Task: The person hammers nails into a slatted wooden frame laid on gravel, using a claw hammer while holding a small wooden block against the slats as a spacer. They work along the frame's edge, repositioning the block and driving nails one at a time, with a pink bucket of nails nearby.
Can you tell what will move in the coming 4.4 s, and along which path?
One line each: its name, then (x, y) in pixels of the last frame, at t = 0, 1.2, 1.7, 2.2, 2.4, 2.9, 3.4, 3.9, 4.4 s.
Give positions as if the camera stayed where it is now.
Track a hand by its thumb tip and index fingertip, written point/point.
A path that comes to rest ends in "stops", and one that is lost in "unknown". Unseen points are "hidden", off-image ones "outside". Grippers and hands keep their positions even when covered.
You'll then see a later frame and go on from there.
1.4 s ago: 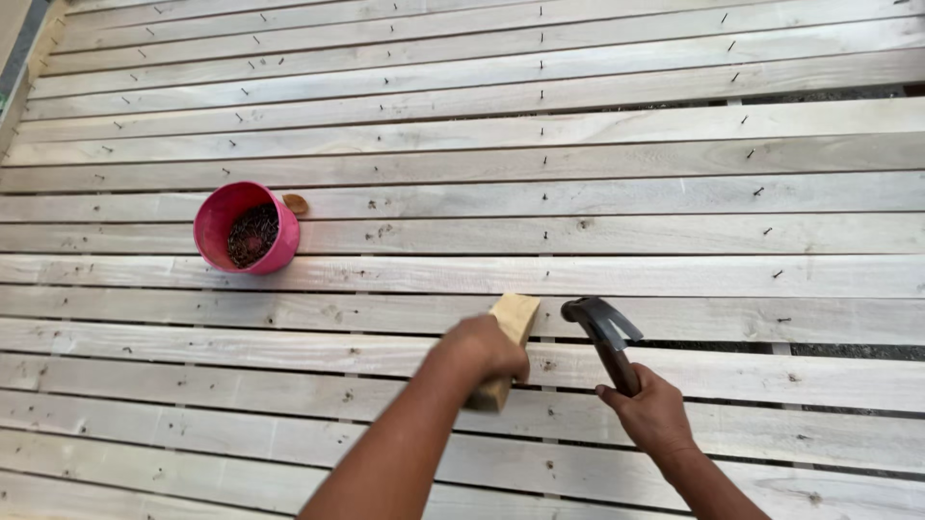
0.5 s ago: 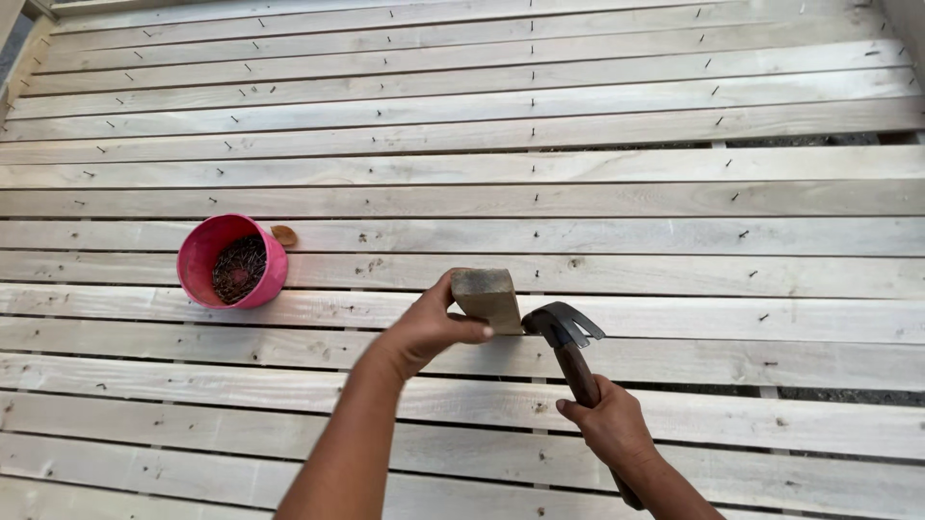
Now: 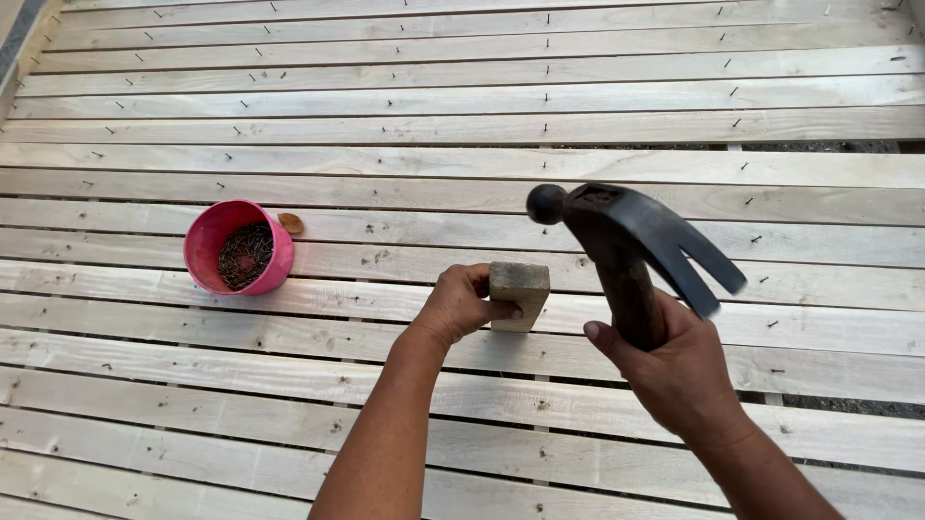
claw hammer with dark wooden handle: (624, 267) (601, 333) (625, 330) (649, 386) (628, 410) (632, 420) (602, 386) (598, 400) (595, 385)
small wooden wedge block: (519, 293) (530, 311) (533, 312) (534, 316) (533, 315) (539, 308) (538, 303) (537, 306) (525, 300)
left hand: (522, 317)/(520, 284) (531, 337)/(527, 309) (533, 337)/(529, 305) (533, 343)/(529, 305) (532, 342)/(527, 305) (537, 336)/(532, 299) (538, 329)/(533, 295) (534, 334)/(528, 301) (525, 326)/(519, 289)
right hand: (592, 333)/(619, 344) (587, 385)/(610, 386) (592, 380)/(619, 372) (616, 413)/(634, 419) (627, 450)/(635, 454) (634, 467)/(649, 471) (602, 432)/(617, 443) (611, 443)/(621, 442) (598, 435)/(609, 428)

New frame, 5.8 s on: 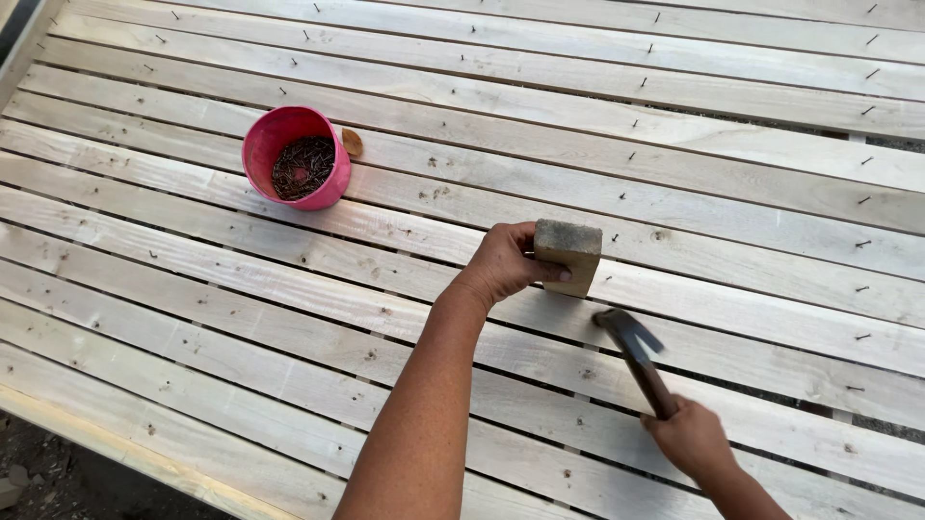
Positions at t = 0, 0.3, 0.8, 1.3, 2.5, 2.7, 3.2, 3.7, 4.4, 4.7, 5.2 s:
claw hammer with dark wooden handle: (642, 368) (651, 362) (642, 367) (641, 364) (798, 265) (668, 322) (762, 314) (714, 286) (732, 286) (642, 322) (651, 329)
small wooden wedge block: (569, 257) (569, 253) (571, 257) (574, 257) (597, 263) (600, 262) stops
left hand: (573, 278)/(570, 243) (571, 276)/(569, 241) (575, 279)/(572, 245) (574, 279)/(572, 242) (592, 292)/(593, 255) (595, 290)/(595, 255) stops
right hand: (642, 422)/(655, 419) (646, 411)/(660, 412) (640, 423)/(651, 426) (642, 415)/(656, 411) (699, 327)/(712, 341) (633, 359)/(648, 365) (664, 335)/(673, 346) (661, 336)/(675, 349) (648, 324)/(660, 333) (623, 364)/(640, 365) (637, 369)/(653, 370)

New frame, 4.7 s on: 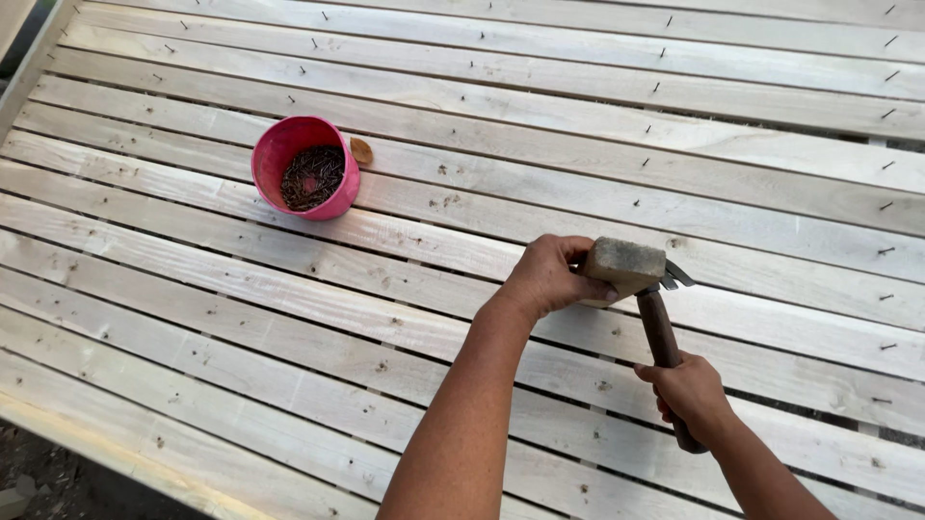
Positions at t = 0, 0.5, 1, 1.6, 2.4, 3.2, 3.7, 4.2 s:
claw hammer with dark wooden handle: (658, 329) (666, 337) (665, 339) (676, 351) (666, 350) (662, 353) (659, 364) (674, 335)
small wooden wedge block: (623, 269) (625, 269) (619, 271) (651, 306) (600, 215) (588, 201) (589, 187) (619, 192)
left hand: (617, 301)/(613, 264) (618, 301)/(614, 261) (609, 305)/(607, 265) (638, 329)/(653, 307) (604, 249)/(609, 203) (600, 226)/(616, 194) (596, 217)/(601, 180) (616, 219)/(618, 186)
right hand: (639, 372)/(656, 374) (652, 378)/(669, 378) (657, 376)/(675, 372) (664, 393)/(672, 402) (659, 399)/(664, 403) (655, 404)/(660, 404) (651, 409)/(662, 408) (658, 376)/(670, 381)

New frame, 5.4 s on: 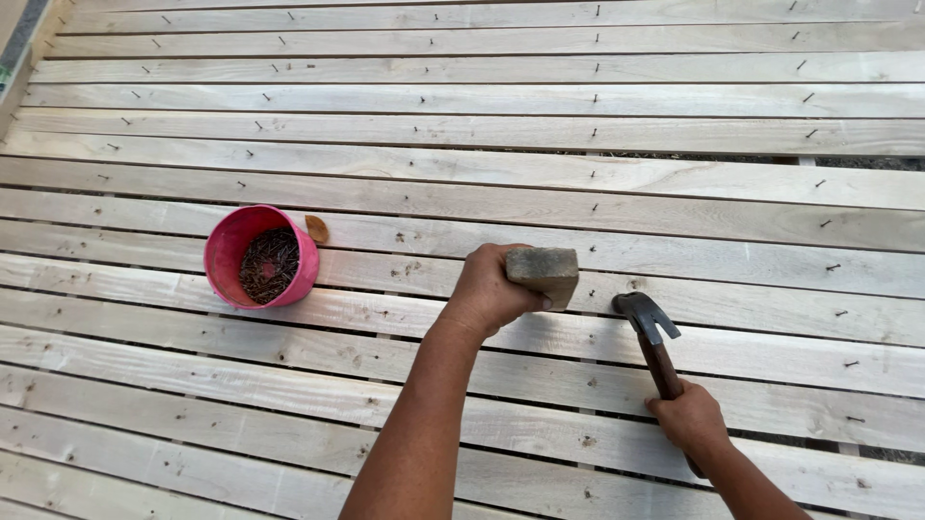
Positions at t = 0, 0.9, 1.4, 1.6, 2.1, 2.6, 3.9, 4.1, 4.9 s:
claw hammer with dark wooden handle: (656, 355) (662, 308) (677, 320) (734, 304) (662, 315) (637, 293) (669, 261) (651, 331) (649, 304)
small wooden wedge block: (545, 274) (556, 282) stops
left hand: (553, 306)/(549, 265) (560, 307)/(557, 277) (558, 314)/(559, 282) (556, 315)/(559, 284) (557, 313)/(557, 286) (556, 313)/(559, 280) stops
right hand: (647, 404)/(656, 401) (623, 370)/(647, 388) (637, 381)/(658, 398) (658, 367)/(672, 378) (631, 360)/(649, 375) (644, 336)/(659, 328) (654, 330)/(671, 322) (639, 364)/(657, 354) (637, 358)/(652, 346)

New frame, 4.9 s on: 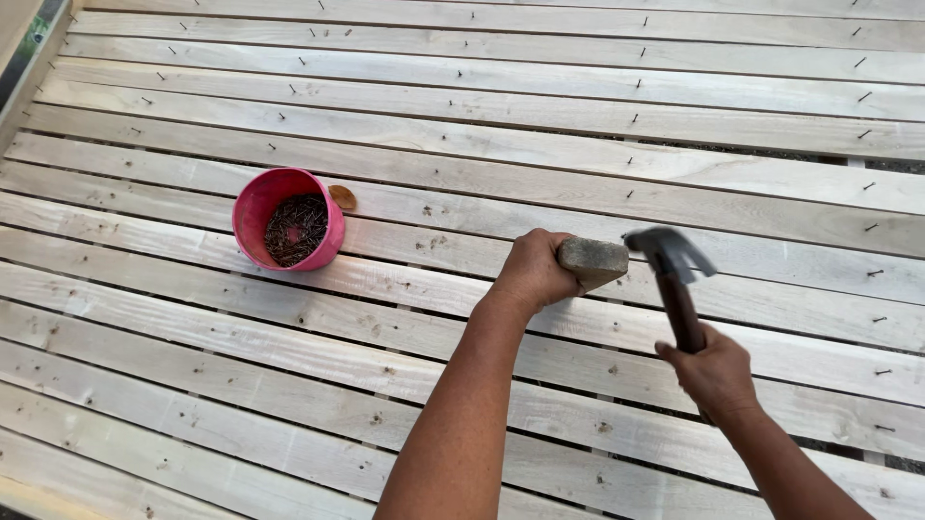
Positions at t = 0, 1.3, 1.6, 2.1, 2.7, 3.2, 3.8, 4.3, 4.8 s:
claw hammer with dark wooden handle: (675, 296) (663, 337) (664, 340) (664, 323) (687, 247) (668, 249) (675, 238) (675, 241) (670, 255)
small wooden wedge block: (593, 261) (564, 211) (567, 216) (573, 214) (586, 218) (590, 227) (593, 222) (594, 224) (591, 231)
left hand: (592, 287)/(589, 257) (574, 239)/(570, 201) (577, 241)/(575, 205) (574, 240)/(575, 201) (585, 238)/(586, 212) (586, 232)/(587, 212) (586, 237)/(585, 215) (591, 230)/(590, 206) (598, 234)/(591, 221)
right hand: (659, 348)/(674, 339) (656, 388)/(664, 386) (654, 390)/(662, 391) (652, 379)/(666, 375) (675, 320)/(692, 321) (665, 322)/(697, 339) (673, 310)/(696, 321) (668, 312)/(686, 319) (666, 318)/(701, 337)

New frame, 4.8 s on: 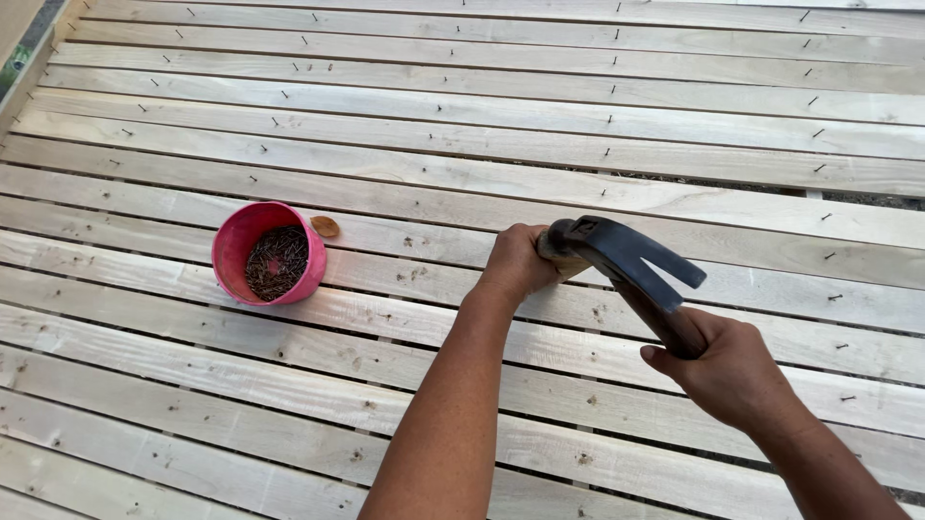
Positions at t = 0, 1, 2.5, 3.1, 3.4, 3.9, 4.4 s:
claw hammer with dark wooden handle: (642, 289) (638, 279) (697, 277) (639, 312) (659, 268) (638, 325) (618, 375)
small wooden wedge block: (567, 264) (564, 258) (575, 257) (576, 255) (577, 254) (583, 254) (504, 251)
left hand: (573, 267)/(567, 254) (566, 265)/(560, 245) (570, 271)/(568, 253) (569, 276)/(571, 251) (572, 271)/(569, 254) (584, 266)/(576, 245) (504, 268)/(502, 236)
right hand: (639, 351)/(673, 371) (634, 342)/(662, 356) (629, 320)/(648, 334) (626, 332)/(641, 334) (637, 319)/(655, 317) (623, 373)/(640, 375) (592, 423)/(606, 427)

